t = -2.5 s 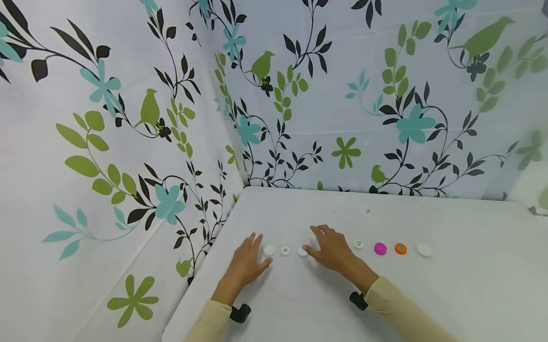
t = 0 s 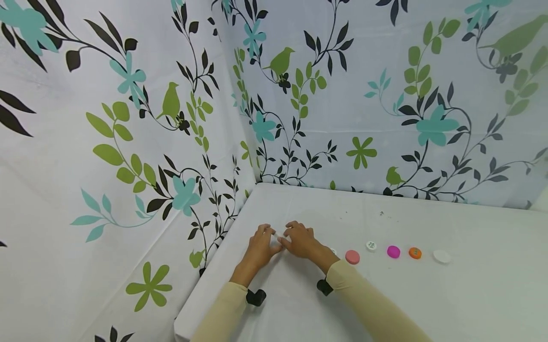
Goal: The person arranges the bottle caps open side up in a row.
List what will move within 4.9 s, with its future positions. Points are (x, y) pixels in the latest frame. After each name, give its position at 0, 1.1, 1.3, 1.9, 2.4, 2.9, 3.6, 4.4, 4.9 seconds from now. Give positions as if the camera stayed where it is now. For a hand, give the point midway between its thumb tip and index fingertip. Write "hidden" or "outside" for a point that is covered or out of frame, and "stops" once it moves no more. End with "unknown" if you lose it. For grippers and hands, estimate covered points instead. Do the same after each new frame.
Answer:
left hand: (275, 240) (275, 244) (276, 245) (276, 245) (290, 247) (292, 248) (289, 242) (289, 244) (292, 248)
right hand: (277, 239) (277, 242) (278, 244) (280, 244) (293, 247) (292, 248) (291, 241) (290, 243) (292, 247)

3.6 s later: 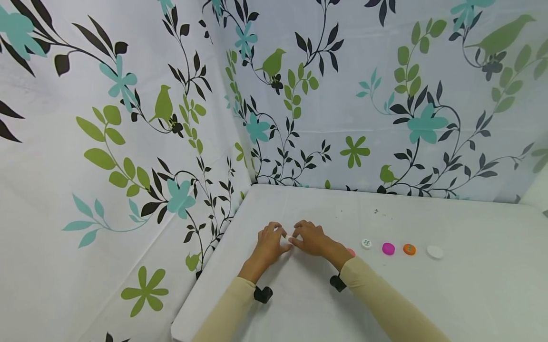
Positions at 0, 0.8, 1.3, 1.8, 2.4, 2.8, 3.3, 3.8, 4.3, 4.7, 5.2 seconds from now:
left hand: (285, 242) (286, 244) (288, 248) (288, 247) (303, 247) (305, 250) (302, 247) (301, 244) (299, 245) (301, 247) (302, 249)
right hand: (287, 241) (286, 243) (289, 247) (290, 245) (307, 249) (307, 250) (306, 245) (302, 244) (301, 239) (303, 246) (304, 248)

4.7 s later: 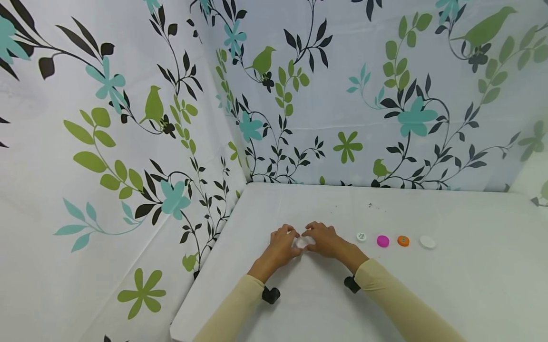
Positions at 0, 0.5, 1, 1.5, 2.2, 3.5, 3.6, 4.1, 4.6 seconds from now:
left hand: (297, 243) (298, 245) (310, 244) (318, 247) (314, 242) (312, 247) (312, 247) (325, 244) (337, 248)
right hand: (299, 243) (300, 244) (315, 244) (320, 247) (316, 240) (315, 245) (315, 245) (331, 245) (339, 250)

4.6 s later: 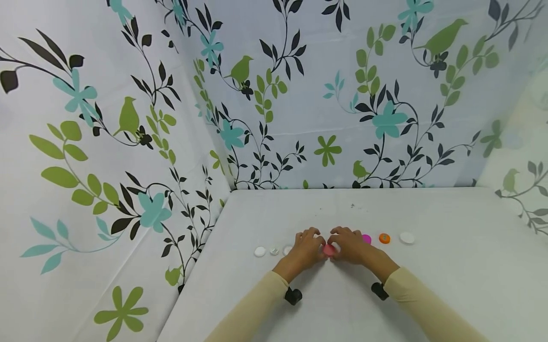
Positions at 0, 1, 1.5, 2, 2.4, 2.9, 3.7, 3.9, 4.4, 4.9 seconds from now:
coral pink cap: (329, 250) (317, 246) (316, 245) (318, 249) (320, 250) hidden hidden hidden (322, 250) (322, 250)
left hand: (321, 250) (313, 250) (312, 248) (314, 250) (314, 248) (329, 238) (339, 237) (338, 237) (334, 237) (332, 243)
right hand: (323, 251) (314, 250) (312, 242) (316, 248) (318, 246) (340, 236) (339, 239) (338, 238) (334, 236) (334, 244)

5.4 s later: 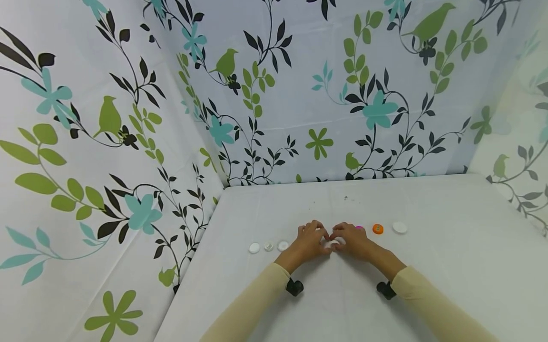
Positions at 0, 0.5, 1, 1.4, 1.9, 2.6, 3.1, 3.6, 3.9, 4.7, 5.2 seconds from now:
magenta cap: (360, 229) (360, 229) (360, 229) (360, 229) (360, 229) (358, 230) (352, 224) (346, 231) (345, 238) (346, 243) (348, 245)
left hand: (325, 244) (324, 244) (324, 245) (328, 244) (345, 231) (351, 230) (346, 230) (340, 234) (339, 239) (340, 245) (349, 236)
right hand: (325, 243) (327, 241) (322, 242) (340, 229) (355, 231) (351, 232) (347, 228) (341, 229) (342, 238) (343, 244) (354, 234)

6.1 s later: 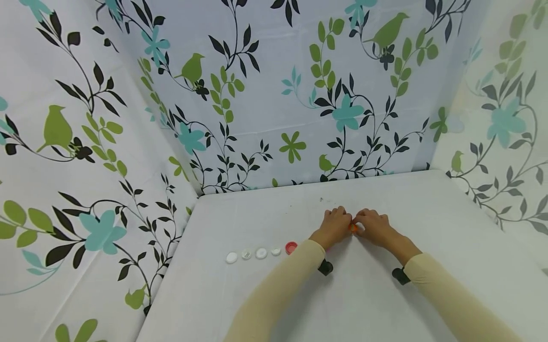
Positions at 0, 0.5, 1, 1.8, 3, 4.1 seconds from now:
orange cap: (354, 228) (354, 228) (346, 224) (336, 233) (338, 242) hidden
left hand: (346, 227) (346, 227) (339, 227) (331, 236) (334, 241) (366, 226)
right hand: (348, 228) (348, 229) (343, 228) (333, 234) (336, 241) (368, 227)

